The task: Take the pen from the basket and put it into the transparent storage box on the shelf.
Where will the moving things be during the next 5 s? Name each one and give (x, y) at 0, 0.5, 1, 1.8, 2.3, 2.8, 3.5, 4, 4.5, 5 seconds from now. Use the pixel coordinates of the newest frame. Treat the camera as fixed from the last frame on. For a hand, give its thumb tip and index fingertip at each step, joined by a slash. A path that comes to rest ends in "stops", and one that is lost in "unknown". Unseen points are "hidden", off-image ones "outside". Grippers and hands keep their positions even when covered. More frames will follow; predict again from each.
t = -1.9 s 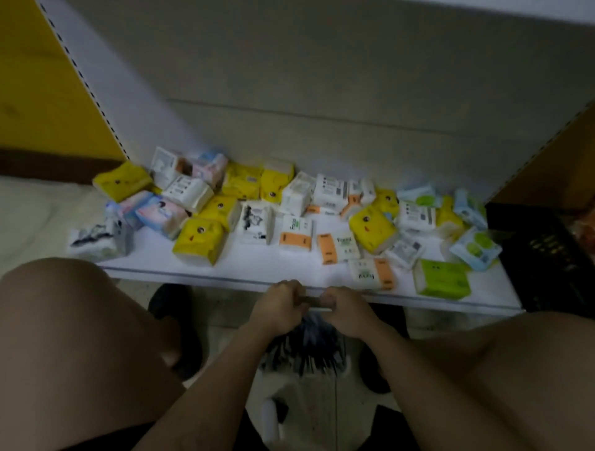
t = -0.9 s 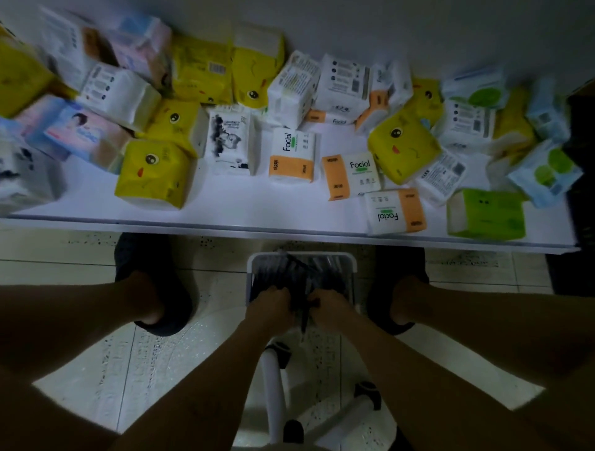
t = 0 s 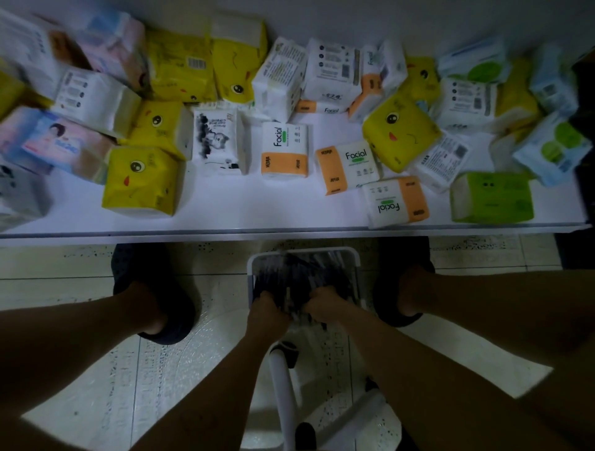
black pen with clear cap: hidden (310, 279) (304, 247) hidden hidden hidden hidden hidden hidden hidden
left hand: (284, 309)/(280, 305) (275, 291)/(281, 301) (264, 262)/(273, 272) unknown
right hand: (301, 312)/(306, 308) (319, 294)/(318, 292) (308, 253)/(304, 277) unknown

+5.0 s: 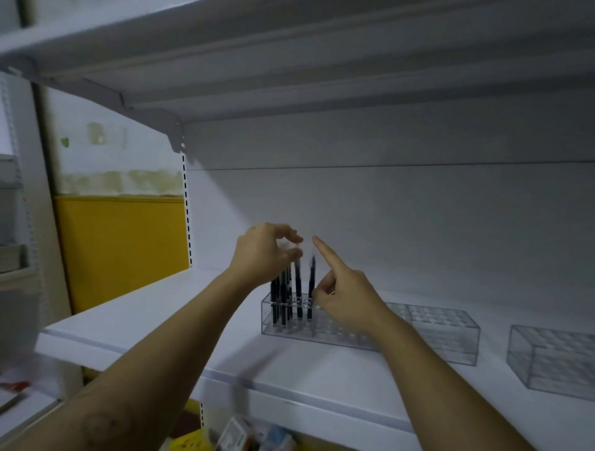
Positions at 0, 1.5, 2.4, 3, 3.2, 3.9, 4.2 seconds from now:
left hand: (304, 248)/(303, 238) outside outside outside outside outside outside
right hand: (314, 291)/(314, 232) outside outside outside outside outside outside

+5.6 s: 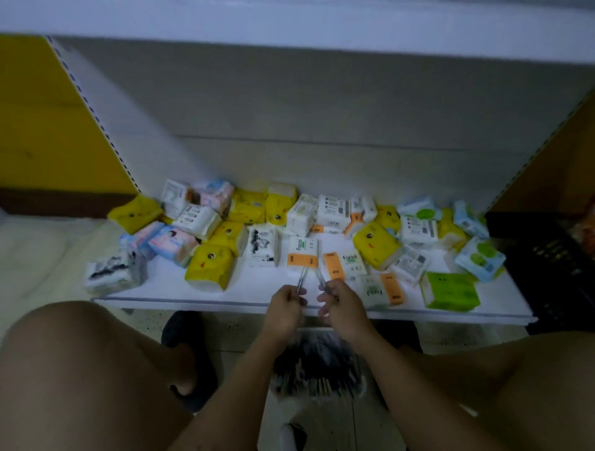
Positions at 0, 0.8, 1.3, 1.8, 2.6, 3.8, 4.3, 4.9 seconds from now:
black and gold pen with clear cap: (299, 285) (259, 21) outside outside outside outside stops
black pen with clear cap: (325, 288) (305, 97) outside outside outside outside stops
left hand: (294, 293)/(305, 294) outside outside outside outside outside (294, 212)/(287, 190) (309, 330)/(306, 319)
right hand: (328, 300)/(318, 296) (279, 50)/(275, 34) outside outside outside outside (317, 216)/(319, 188) (344, 327)/(346, 326)

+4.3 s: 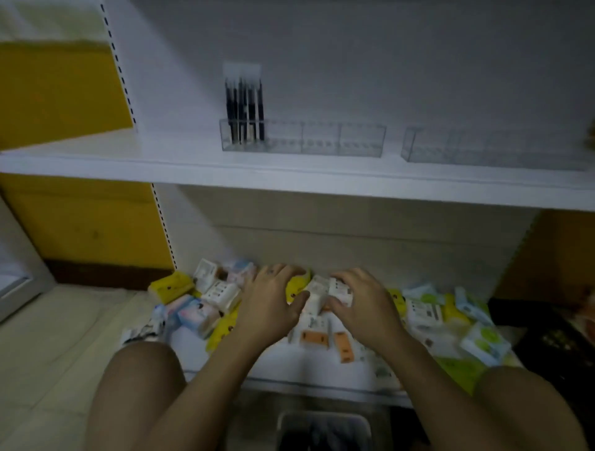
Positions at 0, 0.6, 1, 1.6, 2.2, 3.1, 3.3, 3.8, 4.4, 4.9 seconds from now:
black and gold pen with clear cap: hidden hidden hidden hidden hidden (295, 361) (288, 326) (270, 194) (243, 96) (240, 59)
black pen with clear cap: hidden hidden hidden hidden hidden (328, 394) (320, 360) (299, 226) (278, 100) (262, 67)
left hand: (309, 291)/(304, 274) (319, 406)/(317, 395) (315, 446)/outside outside outside (296, 357)/(298, 366) (285, 325)/(291, 333) (274, 192)/(282, 191) (252, 59)/(254, 33) (245, 28)/(241, 5)
right hand: (326, 294)/(327, 273) (352, 406)/(355, 406) outside (347, 447)/(351, 450) (349, 449)/outside (317, 370)/(315, 382) (308, 332)/(306, 331) (284, 206)/(292, 196) (273, 64)/(275, 33) (258, 35)/(263, 12)

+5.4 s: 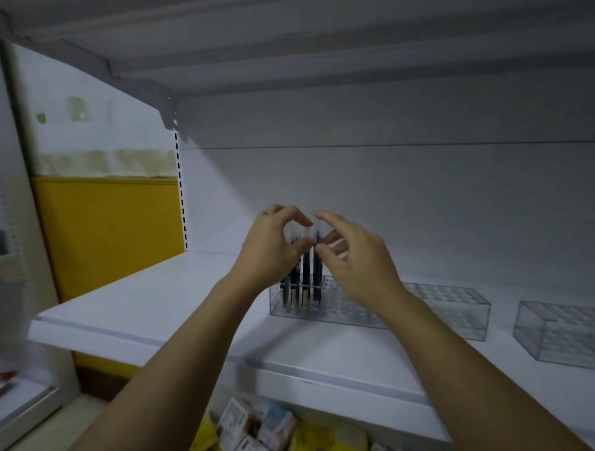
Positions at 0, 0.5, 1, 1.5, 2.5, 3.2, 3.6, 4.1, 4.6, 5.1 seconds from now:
left hand: (312, 238)/(310, 225) (308, 244)/(310, 223) (313, 291)/(309, 253) outside outside outside outside outside outside outside
right hand: (316, 242)/(314, 207) (322, 257)/(318, 209) (339, 300)/(344, 241) outside outside outside outside outside outside outside

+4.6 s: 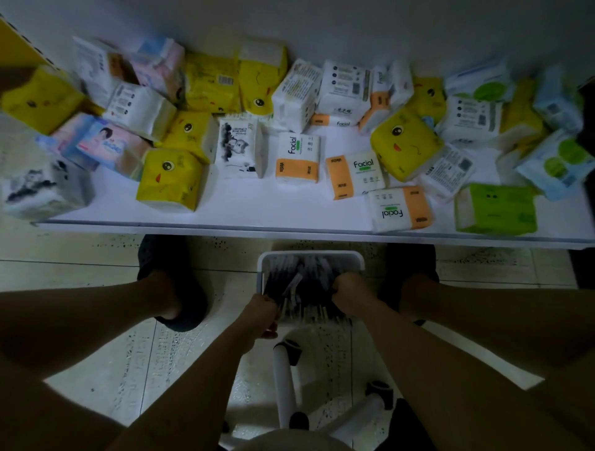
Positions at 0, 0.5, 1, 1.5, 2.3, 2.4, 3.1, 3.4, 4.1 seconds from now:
black pen with clear cap: hidden (287, 281) (292, 280) (295, 258) hidden hidden hidden hidden hidden
black and gold pen with clear cap: hidden hidden (326, 283) (325, 250) hidden hidden hidden hidden hidden
left hand: (276, 307)/(276, 308) (285, 304)/(288, 297) (289, 288)/(293, 290) (295, 264)/(300, 279) unknown
right hand: (337, 296)/(340, 303) (333, 303)/(333, 312) (338, 290)/(334, 292) (320, 256)/(318, 274) unknown

